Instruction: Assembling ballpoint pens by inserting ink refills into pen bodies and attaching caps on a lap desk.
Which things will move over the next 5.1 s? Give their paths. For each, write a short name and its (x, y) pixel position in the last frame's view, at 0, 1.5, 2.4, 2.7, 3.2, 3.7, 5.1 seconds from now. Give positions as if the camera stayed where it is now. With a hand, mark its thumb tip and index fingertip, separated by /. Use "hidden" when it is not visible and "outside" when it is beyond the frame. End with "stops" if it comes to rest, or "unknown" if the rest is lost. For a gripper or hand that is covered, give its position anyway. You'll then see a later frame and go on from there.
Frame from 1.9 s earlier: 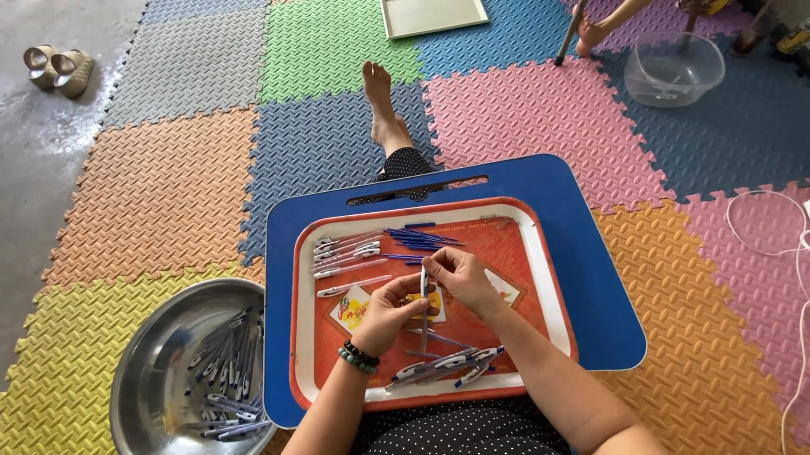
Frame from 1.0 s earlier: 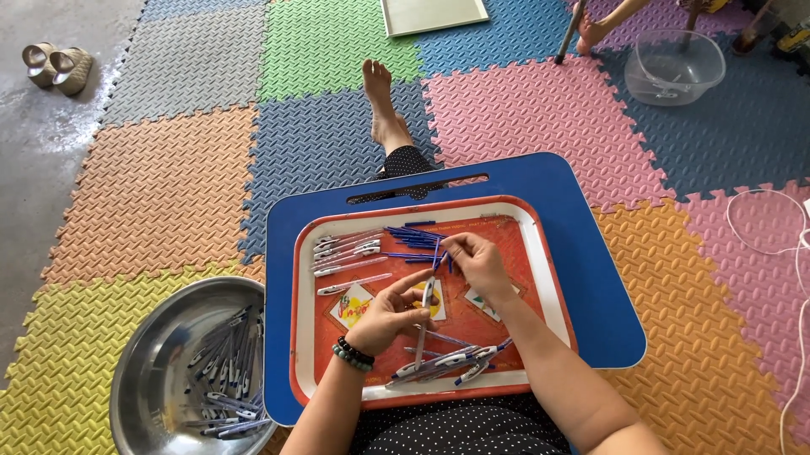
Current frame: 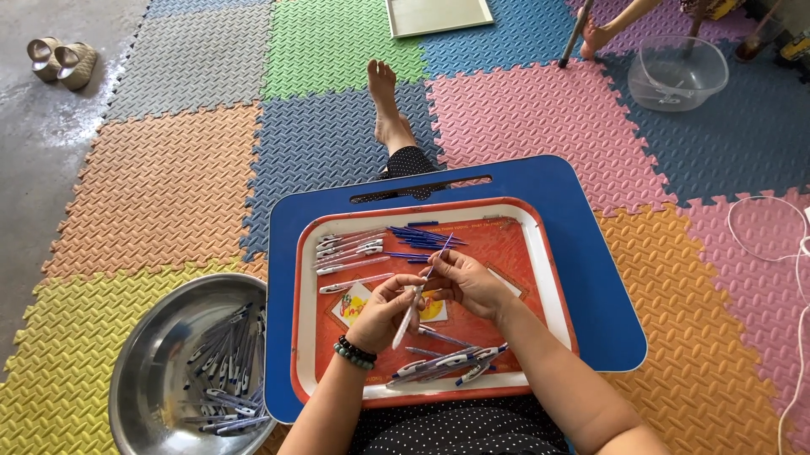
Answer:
clear pen with white clip: (409, 313) (355, 247) (351, 247) (351, 247) hidden hidden hidden
clear pen with white clip: hidden (437, 331) (424, 327) (391, 292) (410, 283) (413, 288) (419, 296)
thin blue ink refill: (440, 253) (521, 207) (423, 264) (427, 256) (442, 251) (441, 254) (425, 239)
short blue pen tube: hidden (410, 298) (416, 275) hidden hidden hidden hidden
left hand: (412, 291)/(420, 279) (355, 265)/(340, 271) (404, 332)/(402, 317) (381, 269)/(386, 259) (401, 270)/(401, 247) (413, 286)/(400, 249) (420, 291)/(415, 262)
right hand: (439, 254)/(433, 261) (502, 212)/(509, 212) (416, 272)/(419, 275) (415, 271)/(419, 272) (423, 262)/(427, 256) (415, 271)/(422, 261) (427, 254)/(427, 253)

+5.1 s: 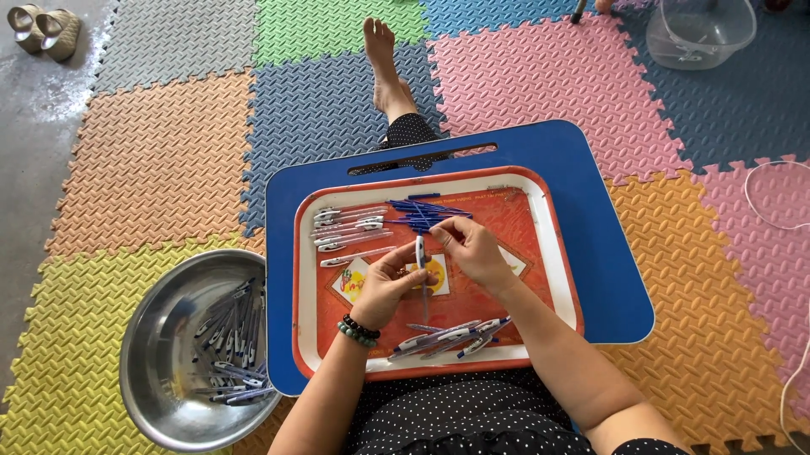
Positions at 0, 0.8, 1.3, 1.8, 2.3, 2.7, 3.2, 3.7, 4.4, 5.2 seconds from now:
clear pen with white clip: (423, 276) (424, 288) (404, 280) (392, 259) (388, 252) (384, 247) (386, 247) (383, 247) (377, 245) (349, 207)
thin blue ink refill: (428, 217) hidden hidden hidden hidden hidden hidden hidden (459, 217) (541, 184)
left hand: (423, 271)/(417, 241) (426, 281)/(426, 243) (406, 262)/(415, 254) (393, 252)/(408, 255) (393, 253)/(402, 240) (379, 242)/(391, 242) (392, 247)/(400, 243) (387, 243)/(394, 236) (374, 241)/(382, 231) (345, 211)/(351, 202)
right hand: (430, 233)/(429, 231) (454, 215)/(452, 219) (431, 239)/(422, 247) (425, 253)/(418, 254) (428, 248)/(420, 260) (430, 245)/(418, 251) (439, 233)/(417, 250) (437, 235)/(425, 240) (463, 211)/(448, 213) (540, 178)/(537, 180)

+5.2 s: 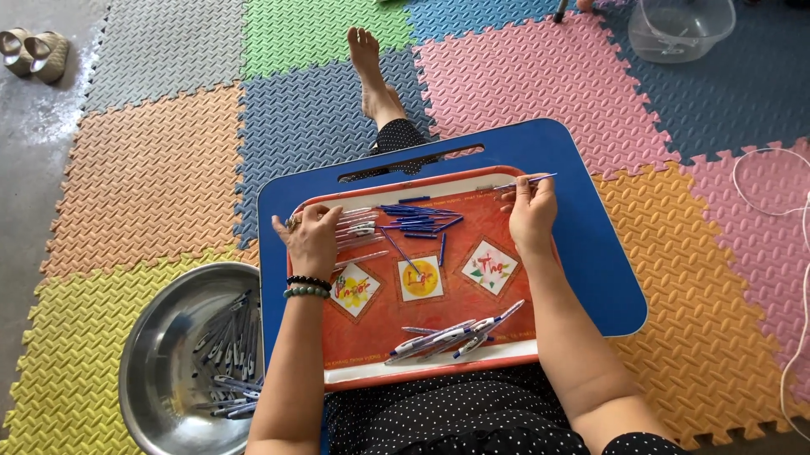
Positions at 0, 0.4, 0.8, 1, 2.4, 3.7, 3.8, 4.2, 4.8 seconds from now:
clear pen with white clip: hidden hidden (431, 334) (430, 334) (405, 264) (384, 259) (376, 255) (397, 271) (418, 290)
thin blue ink refill: (526, 182) (538, 176) (522, 175) (505, 180) (437, 242) (441, 234) hidden hidden hidden
left hand: (336, 219)/(342, 210) (401, 293)/(401, 289) (418, 351)/(413, 334) (415, 352)/(410, 338) (405, 261)/(399, 233) (380, 254)/(372, 230) (373, 253)/(364, 229) (394, 265)/(390, 240) (420, 287)/(420, 257)
right hand: (525, 176)/(523, 179) (537, 172)/(529, 172) (522, 176)/(505, 180) (504, 181)/(492, 185) (409, 253)/(412, 244) (420, 236)/(423, 219) (422, 237)/(425, 212) (408, 265)/(415, 249) (420, 243)/(428, 253)

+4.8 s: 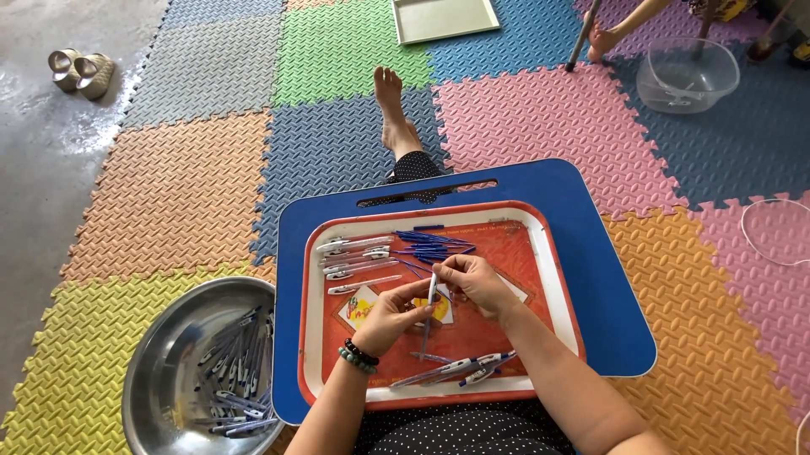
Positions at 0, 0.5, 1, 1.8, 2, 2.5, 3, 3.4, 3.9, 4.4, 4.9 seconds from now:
clear pen with white clip: (429, 310) (430, 325) (413, 309) (407, 314) (407, 314) (354, 242) (357, 252) stops
clear pen with white clip: hidden hidden hidden hidden hidden hidden hidden (494, 366) (498, 345) (423, 267) (404, 291)
thin blue ink refill: hidden hidden hidden (442, 263) (449, 258) (546, 210) (540, 213) (551, 213) (552, 213) (482, 238) (457, 257)
left hand: (430, 308)/(431, 278) (433, 317)/(435, 272) (412, 291)/(419, 275) (408, 295)/(416, 282) (409, 295)/(416, 282) (336, 251)/(326, 246) (380, 272)/(373, 257) (496, 379)/(495, 352) (481, 342)/(483, 335) (408, 270)/(400, 265) (401, 273)/(400, 254)
right hand: (433, 264)/(440, 274) (488, 228)/(480, 232) (438, 259)/(424, 274) (443, 265)/(435, 266) (449, 259)/(444, 259) (536, 204)/(539, 205) (537, 208)/(535, 211) (541, 209)/(542, 208) (541, 210)/(540, 208) (459, 244)/(464, 238) (430, 265)/(435, 259)

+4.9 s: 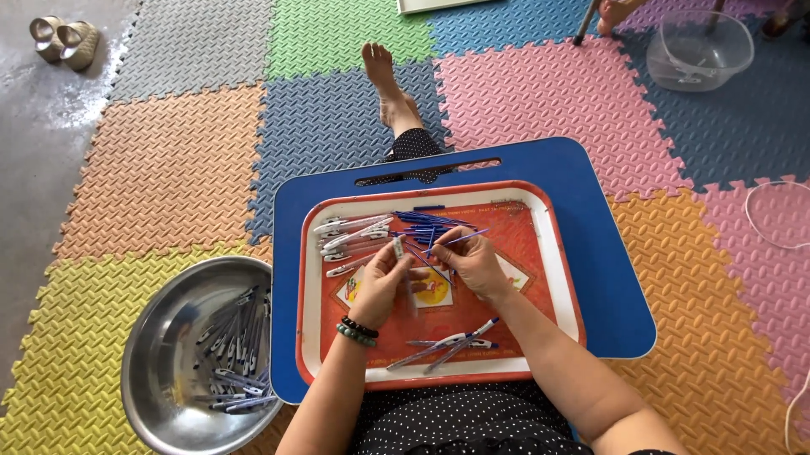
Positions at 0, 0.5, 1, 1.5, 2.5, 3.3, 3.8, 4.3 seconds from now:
clear pen with white clip: (405, 274) (414, 272) (416, 273) (416, 273) (416, 271) (427, 284) (435, 299) (433, 308)
thin blue ink refill: (459, 240) (450, 248) (446, 255) (443, 261) (436, 277) hidden hidden hidden
left hand: (402, 256)/(400, 237) (416, 269)/(407, 236) (420, 269)/(405, 237) (418, 267)/(406, 237) (418, 268)/(405, 238) (431, 279)/(430, 259) (440, 290)/(443, 272) (439, 301)/(443, 259)
right hand: (432, 248)/(437, 242) (417, 260)/(425, 253) (414, 263)/(421, 258) (413, 261)/(419, 258) (419, 269)/(419, 266) (439, 239)/(438, 239) (458, 227)/(451, 235) (499, 206)/(490, 210)

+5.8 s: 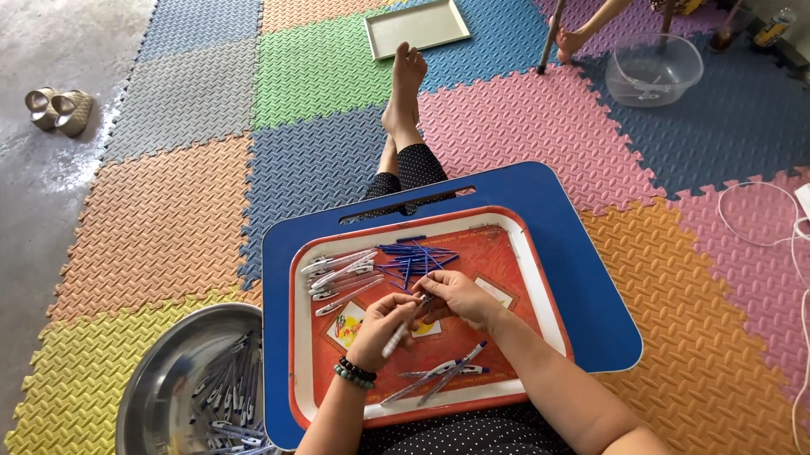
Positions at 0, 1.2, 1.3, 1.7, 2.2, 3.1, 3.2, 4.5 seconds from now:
clear pen with white clip: (404, 329) (340, 269) (341, 270) (343, 268) (343, 265) hidden hidden hidden
clear pen with white clip: (419, 383) (419, 383) (419, 383) (419, 383) (419, 383) (407, 328) (407, 318) (403, 306)
thin blue ink refill: hidden (500, 224) (493, 211) hidden hidden (479, 243) (479, 248) (433, 285)
short blue pen tube: hidden (371, 330) (371, 330) (373, 328) (374, 301) hidden hidden hidden
left hand: (410, 305)/(416, 298) (341, 282)/(345, 272) (348, 283)/(352, 271) (349, 294)/(347, 272) (409, 338)/(403, 328) (411, 309)/(412, 286) (399, 295)/(402, 280) (402, 302)/(393, 270)
right hand: (424, 275)/(420, 288) (489, 217)/(492, 221) (487, 217)/(492, 219) (388, 318)/(395, 325) (417, 284)/(417, 280) (450, 242)/(452, 242) (448, 244)/(451, 245) (400, 297)/(407, 291)

